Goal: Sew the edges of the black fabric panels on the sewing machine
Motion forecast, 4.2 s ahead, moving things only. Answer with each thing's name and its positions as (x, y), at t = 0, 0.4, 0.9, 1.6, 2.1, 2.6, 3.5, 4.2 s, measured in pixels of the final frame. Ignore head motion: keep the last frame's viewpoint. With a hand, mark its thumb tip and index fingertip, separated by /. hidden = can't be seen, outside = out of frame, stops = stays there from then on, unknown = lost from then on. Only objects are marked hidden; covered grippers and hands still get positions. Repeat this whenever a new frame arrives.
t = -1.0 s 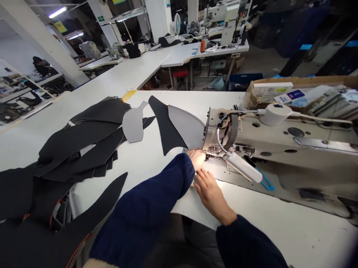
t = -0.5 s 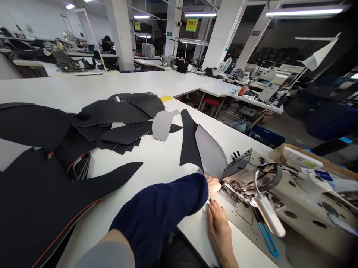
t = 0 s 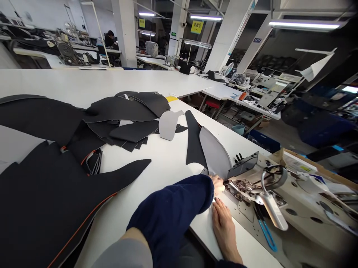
black and grey sewn panel: (205, 149) (200, 163) (190, 180) (189, 183) (193, 185) (193, 188) (196, 172) (221, 163)
left hand: (222, 189)/(220, 191) (200, 198)/(202, 200) (180, 237)/(181, 247) (181, 241)/(181, 253) (178, 248)/(178, 262) (177, 248)/(178, 262) (198, 223)/(196, 229) (229, 195)/(229, 200)
right hand: (214, 211)/(211, 204) (224, 205)/(221, 202) (211, 204)/(210, 211) (206, 221)/(203, 214) (208, 239)/(206, 210) (213, 233)/(206, 220) (208, 223)/(201, 205) (217, 209)/(215, 194)

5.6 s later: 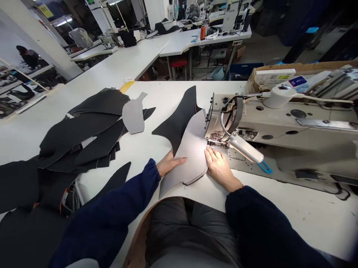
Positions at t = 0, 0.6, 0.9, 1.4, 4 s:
black and grey sewn panel: (187, 138) (189, 134) (186, 135) (187, 136) (187, 128)
left hand: (185, 158)/(185, 148) (186, 153)/(188, 141) (184, 156)/(186, 146) (185, 158)/(186, 154) (190, 143)/(185, 148)
right hand: (208, 163)/(204, 151) (207, 159)/(204, 151) (204, 163)/(202, 155) (202, 172)/(198, 162) (206, 155)/(204, 150)

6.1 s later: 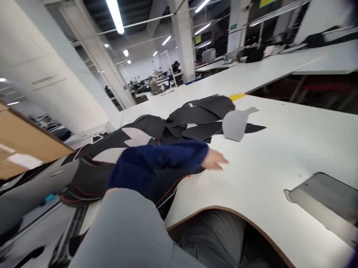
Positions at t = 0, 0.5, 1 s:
stack of black panels with orange piping: (162, 182) (151, 186) (140, 194)
left hand: (221, 172)/(225, 169) (136, 188)/(135, 173) (122, 181)/(119, 181)

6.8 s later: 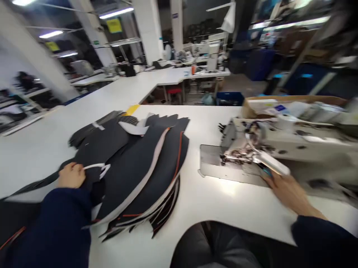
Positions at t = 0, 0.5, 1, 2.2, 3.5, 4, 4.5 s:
white fabric tie strip: (98, 168) (104, 163) (103, 168) hidden outside stops
stack of small black grey-backed pieces: (103, 145) (103, 145) (109, 146) (118, 148) (128, 139) (114, 148) (94, 155)
left hand: (85, 170)/(90, 170) (76, 171)/(79, 170) (82, 182)/(83, 184) (57, 254)/(61, 245) (122, 150)/(122, 145) (103, 156)/(94, 150) (99, 155)/(98, 154)

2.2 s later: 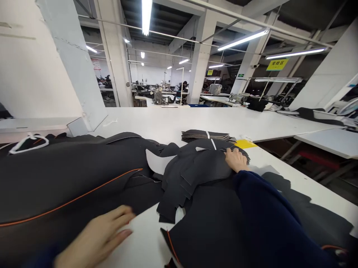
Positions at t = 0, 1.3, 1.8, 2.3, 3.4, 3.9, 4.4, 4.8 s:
stack of small black grey-backed pieces: (201, 170) (229, 182) (202, 169) (185, 159) stops
black panel with orange piping: (218, 220) (218, 220) (218, 220) (218, 220) hidden hidden outside outside
small black grey-backed piece: hidden hidden (209, 165) (212, 170) (257, 202) outside outside outside
left hand: (129, 230)/(134, 221) (221, 192)/(224, 186) (195, 172)/(192, 158) (196, 171)/(195, 168) (231, 189)/(241, 179) unknown
right hand: (226, 152)/(229, 152) (271, 153)/(269, 143) unknown

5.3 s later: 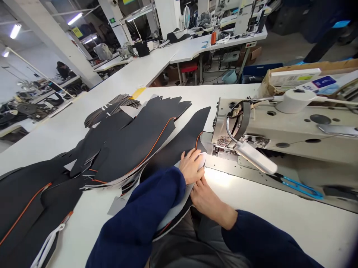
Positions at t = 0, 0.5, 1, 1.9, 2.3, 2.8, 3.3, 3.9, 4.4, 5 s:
black panel with orange piping: (176, 151) (181, 152) (183, 148) (180, 152) (182, 147) (183, 141) (184, 137) (184, 131) (184, 129) (185, 128)
small black grey-backed piece: (182, 199) (188, 201) (194, 196) (199, 161) (200, 156) (200, 152) (199, 149) (200, 142) (199, 136) (200, 133)
left hand: (203, 168)/(204, 158) (210, 167)/(211, 157) (217, 167)/(217, 155) (207, 182)/(211, 170) (212, 182)/(212, 171) (208, 179)/(211, 171) (206, 176)/(211, 169) (207, 171)/(211, 164) (210, 166)/(211, 165) (211, 166)/(210, 165)
right hand: (190, 194)/(188, 185) (197, 195)/(194, 189) (205, 195)/(202, 191) (194, 220)/(192, 203) (209, 204)/(203, 196) (204, 206)/(199, 195) (203, 198)/(198, 191) (199, 192)/(196, 192) unknown

